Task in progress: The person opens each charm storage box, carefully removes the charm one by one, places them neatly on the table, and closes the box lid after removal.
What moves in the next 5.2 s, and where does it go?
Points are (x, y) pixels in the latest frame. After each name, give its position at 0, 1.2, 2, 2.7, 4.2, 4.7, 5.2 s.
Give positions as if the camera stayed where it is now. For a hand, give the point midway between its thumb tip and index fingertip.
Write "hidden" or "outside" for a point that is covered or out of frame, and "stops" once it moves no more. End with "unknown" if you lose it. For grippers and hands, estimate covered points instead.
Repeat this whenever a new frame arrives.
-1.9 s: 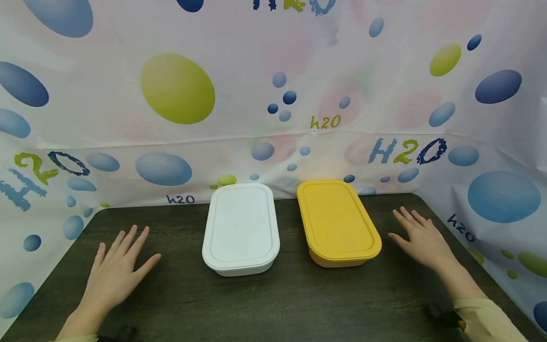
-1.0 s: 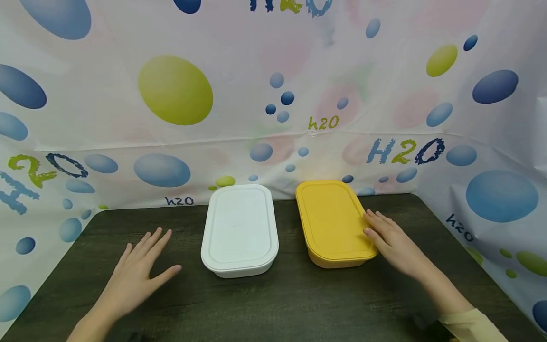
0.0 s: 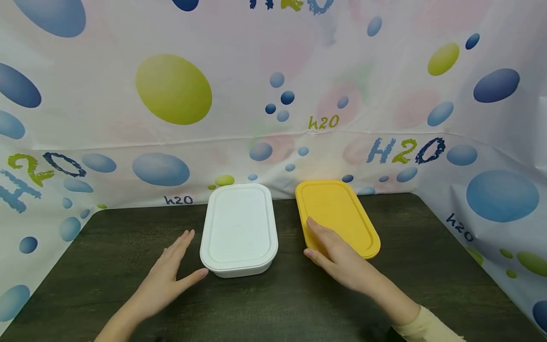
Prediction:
white plastic lid: (239, 225) (239, 225) (240, 226) (242, 227) (234, 220) (219, 223) (207, 228)
left hand: (200, 249) (209, 249) (215, 247) (218, 247) (208, 245) (195, 251) (189, 257)
right hand: (306, 236) (269, 245) (265, 243) (268, 245) (261, 234) (247, 235) (226, 243)

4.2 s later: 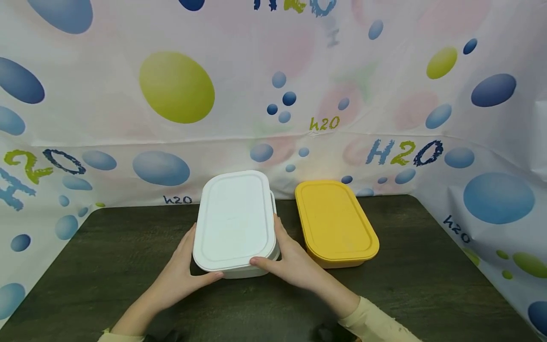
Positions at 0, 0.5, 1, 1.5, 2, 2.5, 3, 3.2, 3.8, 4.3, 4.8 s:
white plastic lid: (234, 219) (219, 222) (208, 227) (189, 228) (175, 225) (161, 221) (160, 224) (159, 226) (140, 236) (131, 243) (124, 251)
left hand: (208, 244) (195, 250) (190, 255) (192, 241) (180, 227) (161, 224) (147, 227) (138, 226) (105, 234) (85, 246) (76, 254)
right hand: (262, 233) (248, 234) (227, 242) (207, 247) (186, 257) (170, 262) (158, 271) (157, 276) (162, 287) (168, 279) (163, 281)

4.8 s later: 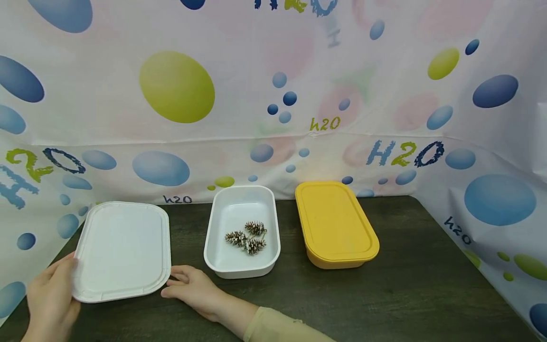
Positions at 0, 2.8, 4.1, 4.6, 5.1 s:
white plastic lid: (123, 251) (112, 251) (107, 252) stops
left hand: (75, 253) (54, 261) (143, 232) (180, 231) (217, 230)
right hand: (162, 281) (135, 280) (172, 258) (210, 244) (257, 231)

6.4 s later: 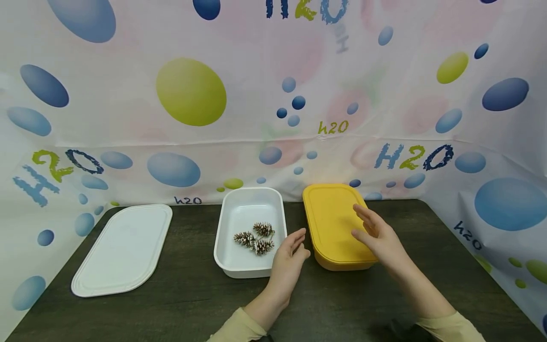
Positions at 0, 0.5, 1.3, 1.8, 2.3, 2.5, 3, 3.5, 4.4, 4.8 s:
yellow plastic lid: (344, 222) (344, 222) (343, 223) (344, 223) (345, 219) (343, 214) (341, 204) (338, 202) (332, 193) (319, 192)
left hand: (306, 238) (314, 244) (317, 246) (317, 247) (315, 246) (313, 243) (313, 240) (310, 239) (313, 234) (312, 235)
right hand: (353, 217) (373, 222) (370, 225) (370, 224) (373, 215) (372, 212) (370, 209) (360, 216) (327, 244) (332, 239)

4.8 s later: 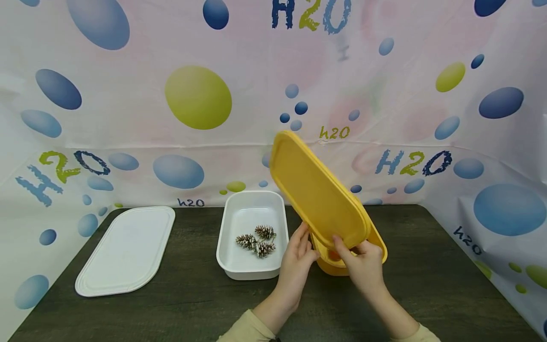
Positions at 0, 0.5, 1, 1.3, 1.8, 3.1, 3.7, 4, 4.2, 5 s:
yellow plastic lid: (320, 194) (293, 219) (294, 218) (294, 219) (285, 215) (240, 223) (204, 234) (196, 238) (194, 240) (187, 245)
left hand: (313, 236) (308, 231) (280, 220) (279, 220) (259, 220) (196, 225) (162, 236) (158, 241) (156, 245) (150, 252)
right hand: (333, 240) (325, 234) (323, 236) (318, 240) (320, 235) (282, 246) (240, 256) (228, 258) (225, 259) (213, 268)

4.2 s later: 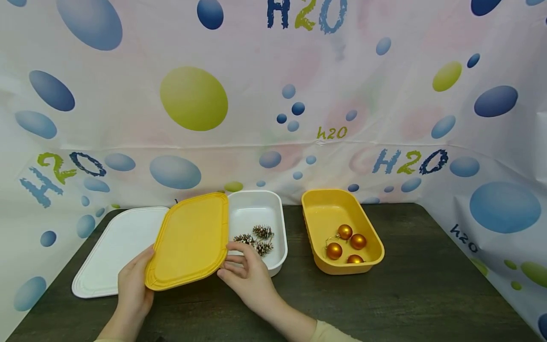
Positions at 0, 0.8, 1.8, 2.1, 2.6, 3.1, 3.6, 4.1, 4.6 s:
yellow plastic lid: (190, 240) (183, 245) (178, 247) (177, 248) (178, 252) (179, 253) (182, 249) stops
left hand: (152, 245) (146, 252) (141, 252) (141, 252) (145, 252) (142, 254) (148, 252) (149, 253) (156, 256)
right hand: (220, 259) (208, 268) (198, 278) (200, 278) (195, 292) (198, 293) (202, 290) stops

